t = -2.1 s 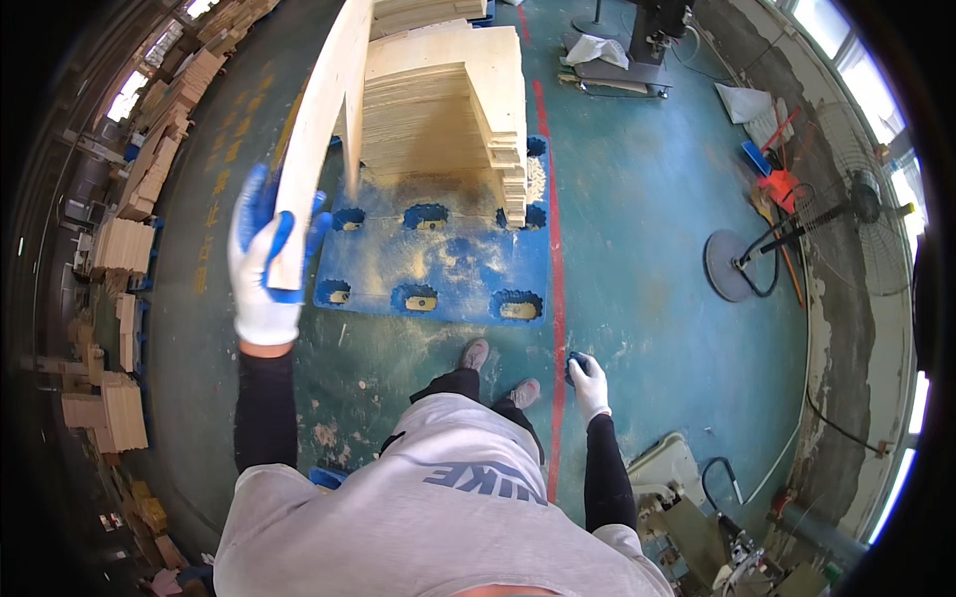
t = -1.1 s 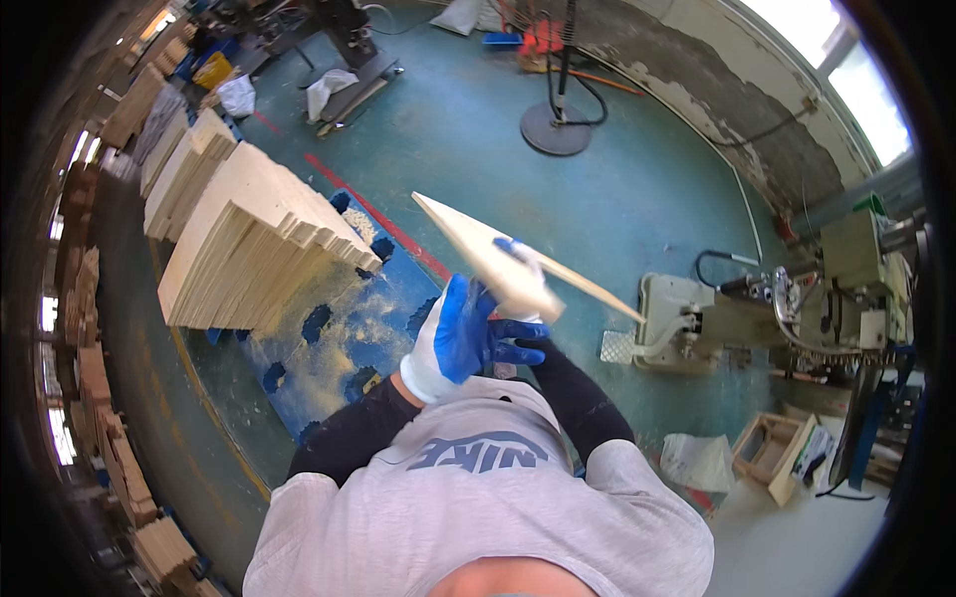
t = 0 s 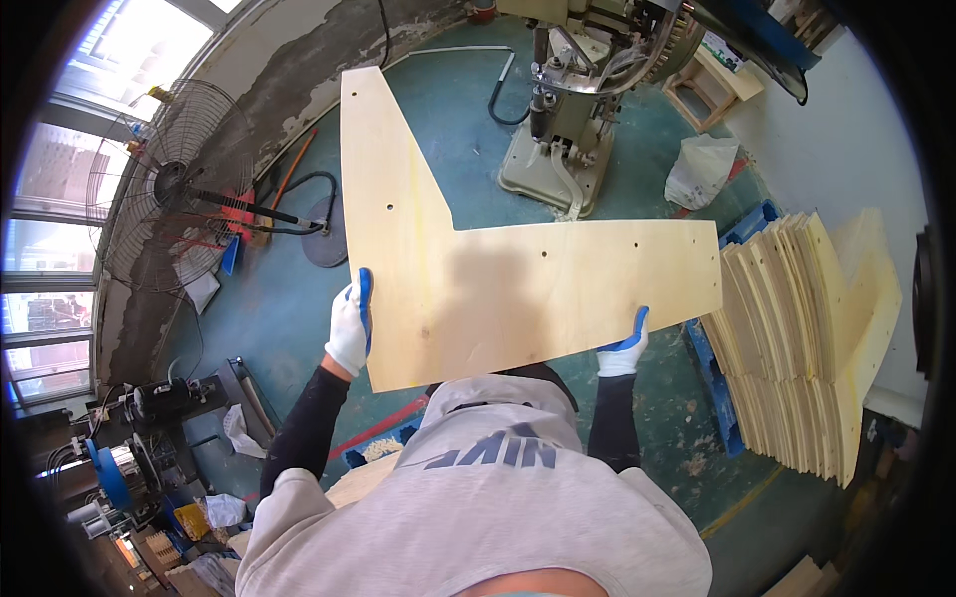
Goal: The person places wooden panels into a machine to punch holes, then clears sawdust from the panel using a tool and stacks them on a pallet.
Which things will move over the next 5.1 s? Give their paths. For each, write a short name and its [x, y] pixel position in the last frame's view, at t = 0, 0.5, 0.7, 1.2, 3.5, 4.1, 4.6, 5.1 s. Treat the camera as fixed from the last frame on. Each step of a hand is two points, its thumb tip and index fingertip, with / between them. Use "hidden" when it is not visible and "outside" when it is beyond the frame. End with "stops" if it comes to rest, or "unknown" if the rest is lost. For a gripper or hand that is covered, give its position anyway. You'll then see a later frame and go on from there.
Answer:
L-shaped plywood panel: [500, 294] [557, 335] [550, 358] [566, 347] [595, 220] [599, 218] [479, 183] [466, 129]
left hand: [362, 277]/[383, 284] [413, 264]/[426, 263] [412, 267]/[430, 264] [451, 255]/[445, 212] [479, 152]/[478, 122] [479, 156]/[478, 127] [360, 155]/[359, 131] [366, 97]/[368, 76]
right hand: [647, 308]/[625, 292] [700, 420]/[692, 390] [683, 464]/[682, 432] [682, 461]/[681, 431] [717, 349]/[709, 323] [720, 346]/[711, 317] [655, 280]/[644, 258] [637, 226]/[633, 209]

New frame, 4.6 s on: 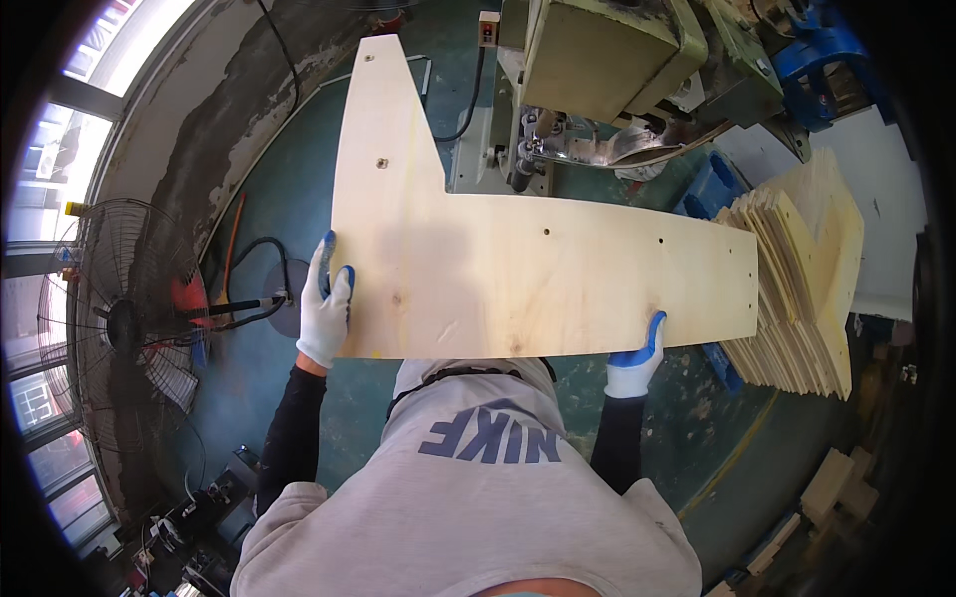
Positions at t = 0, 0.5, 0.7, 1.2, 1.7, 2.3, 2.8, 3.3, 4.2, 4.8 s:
L-shaped plywood panel: [490, 272] [459, 210] [477, 189] [475, 192] [472, 186] [342, 200] [358, 195] [358, 191] [293, 218] [268, 229]
left hand: [347, 270]/[333, 235] [326, 189]/[317, 158] [347, 165]/[337, 135] [353, 163]/[344, 136] [348, 155]/[345, 127] [238, 197]/[231, 181] [258, 200]/[244, 178] [260, 193]/[249, 171] [215, 217]/[218, 217] [200, 235]/[203, 239]
right hand: [667, 318]/[650, 294] [647, 277]/[637, 253] [656, 265]/[646, 244] [652, 265]/[642, 247] [689, 284]/[676, 259] [616, 255]/[602, 238] [624, 251]/[614, 235] [617, 251]/[615, 238] [663, 280]/[670, 271] [620, 242]/[624, 235]

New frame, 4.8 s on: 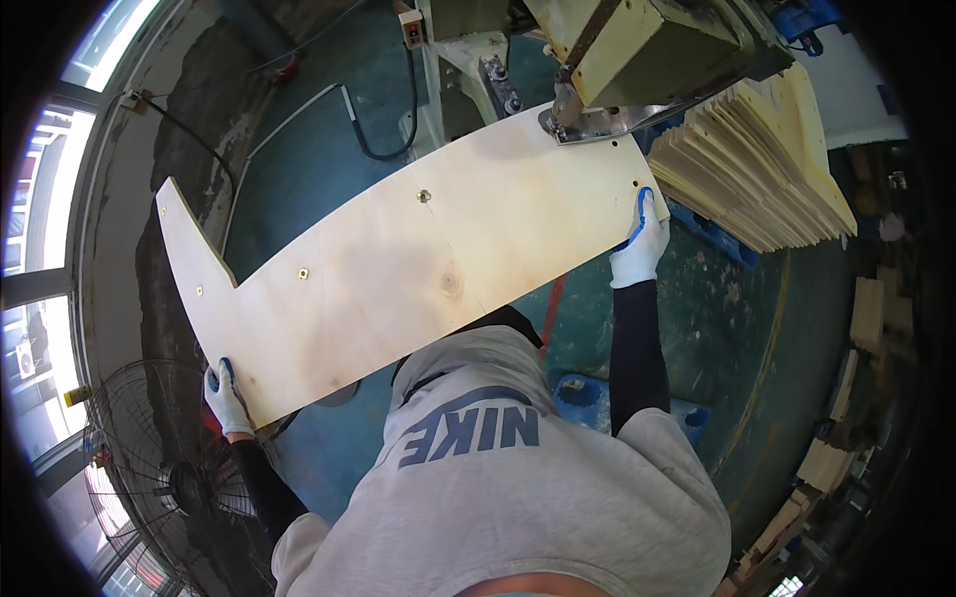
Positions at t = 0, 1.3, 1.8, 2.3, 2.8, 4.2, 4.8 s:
L-shaped plywood panel: [306, 325] [301, 331] [287, 362] [279, 370] [284, 367] [273, 358] [264, 340]
left hand: [220, 361]/[225, 362] [213, 369]/[215, 365] [216, 408]/[219, 404] [208, 405]/[212, 401] [214, 404]/[218, 400] [210, 402]/[214, 399] [197, 392]/[202, 389]
right hand: [647, 193]/[643, 184] [640, 203]/[633, 192] [600, 189]/[596, 181] [588, 198]/[584, 190] [593, 190]/[587, 185] [533, 190]/[525, 197] [530, 189]/[520, 198]

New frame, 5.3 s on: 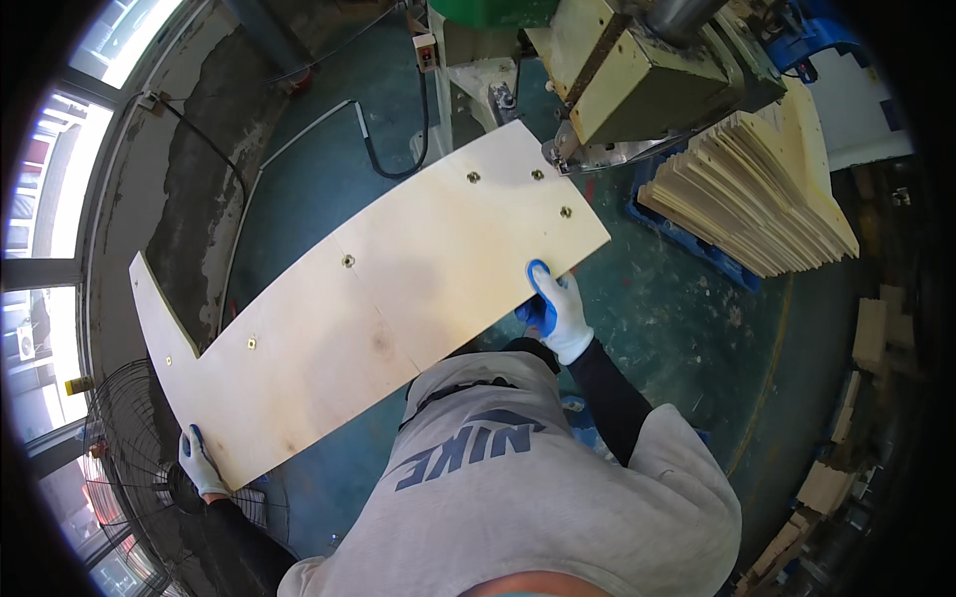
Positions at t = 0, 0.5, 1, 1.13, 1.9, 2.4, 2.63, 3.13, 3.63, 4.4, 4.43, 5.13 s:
L-shaped plywood panel: [263, 393] [517, 341] [749, 244] [782, 223] [779, 141] [754, 142] [766, 140] [774, 131] stops
L-shaped plywood panel: hidden hidden hidden hidden hidden hidden hidden [777, 501] [777, 501] outside outside [680, 596]
left hand: [191, 426]/[197, 422] [391, 371]/[392, 382] [684, 265]/[675, 259] [735, 198]/[733, 174] [777, 123]/[769, 113] [759, 123]/[741, 105] [769, 123]/[753, 103] [764, 222]/[755, 209] [675, 430]/[662, 436] [588, 558]/[596, 575] [593, 553]/[595, 570] [697, 459]/[688, 470]
right hand: [540, 268]/[529, 251] [718, 294]/[718, 282] [779, 264]/[788, 247] [805, 237]/[808, 220] [805, 144]/[803, 133] [813, 172]/[821, 171] [812, 170]/[819, 169] [801, 167]/[804, 158] [697, 324]/[687, 323] [568, 501]/[560, 501] [568, 513]/[560, 512] [641, 571]/[634, 576]

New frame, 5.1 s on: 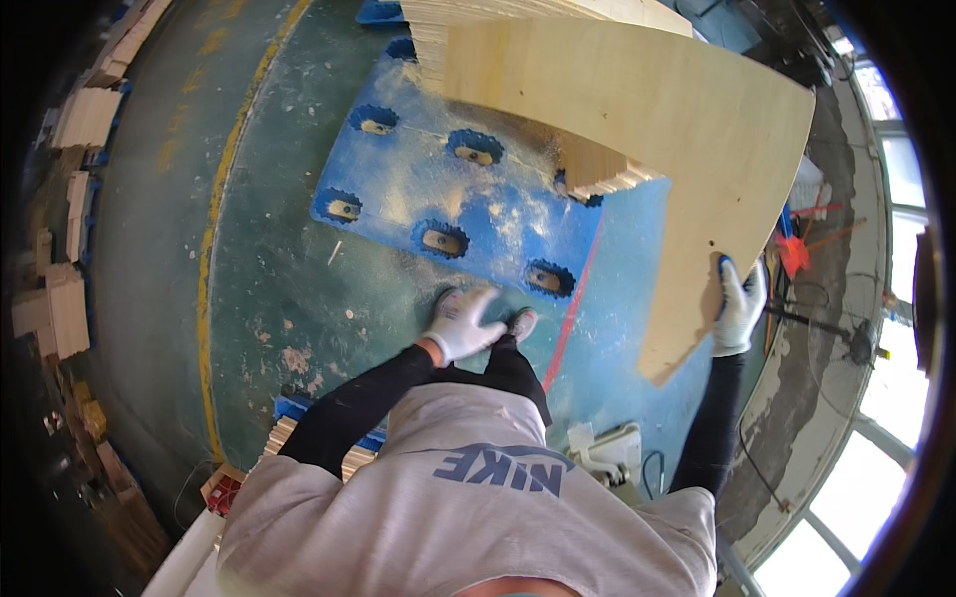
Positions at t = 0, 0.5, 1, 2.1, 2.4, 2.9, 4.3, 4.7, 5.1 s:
L-shaped plywood panel: [657, 101] [713, 423] [763, 573] [654, 515] outside outside [685, 591] stops
left hand: [501, 330]/[495, 292] [523, 262]/[552, 208] [702, 383]/[702, 372] [700, 473]/[692, 465] [663, 478]/[659, 468] [666, 508]/[665, 511] [716, 523]/[716, 531] [715, 520]/[715, 527] [713, 521]/[710, 525]
right hand: [722, 262]/[727, 247] [606, 303]/[603, 288] [676, 428]/[706, 430] [557, 463]/[556, 473] [450, 519]/[432, 520] [505, 576]/[494, 572] [567, 567]/[565, 562] stops

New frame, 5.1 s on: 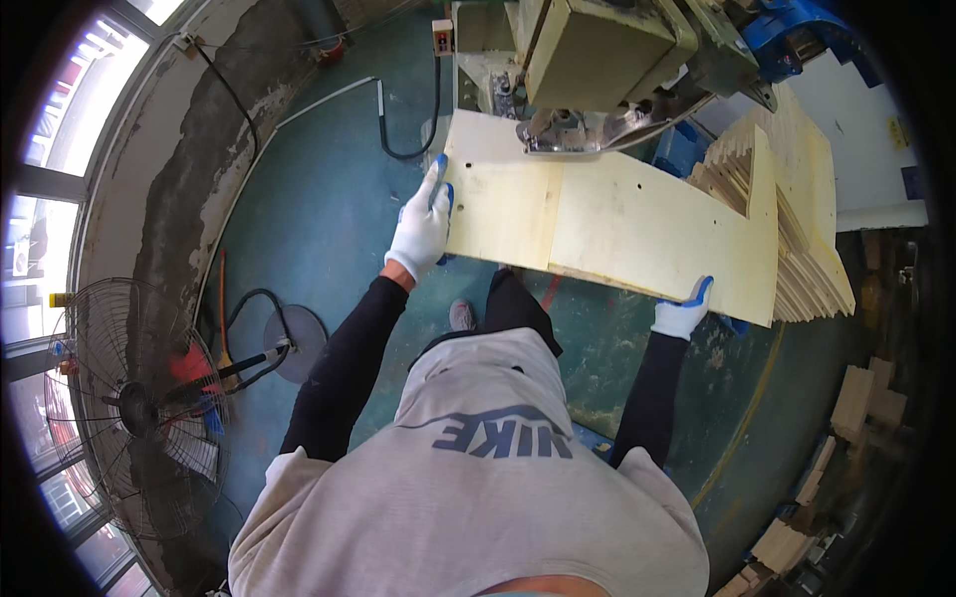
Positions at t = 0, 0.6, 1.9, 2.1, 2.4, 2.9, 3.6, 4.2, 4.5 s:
L-shaped plywood panel: [677, 242] [688, 234] [711, 268] [712, 268] [703, 268] [697, 276] [695, 271] [707, 268] [705, 261]
left hand: [450, 194]/[442, 166] [434, 219]/[432, 207] [486, 191]/[485, 184] [485, 192]/[484, 184] [481, 184]/[478, 178] [486, 189]/[483, 179] [495, 156]/[494, 150] [504, 150]/[504, 144] [500, 144]/[499, 141]
right hand: [711, 285]/[699, 266] [722, 271]/[712, 253] [738, 304]/[727, 286] [739, 306]/[727, 289] [732, 309]/[720, 293] [730, 322]/[715, 301] [727, 325]/[717, 303] [732, 322]/[722, 301] [735, 314]/[725, 292]

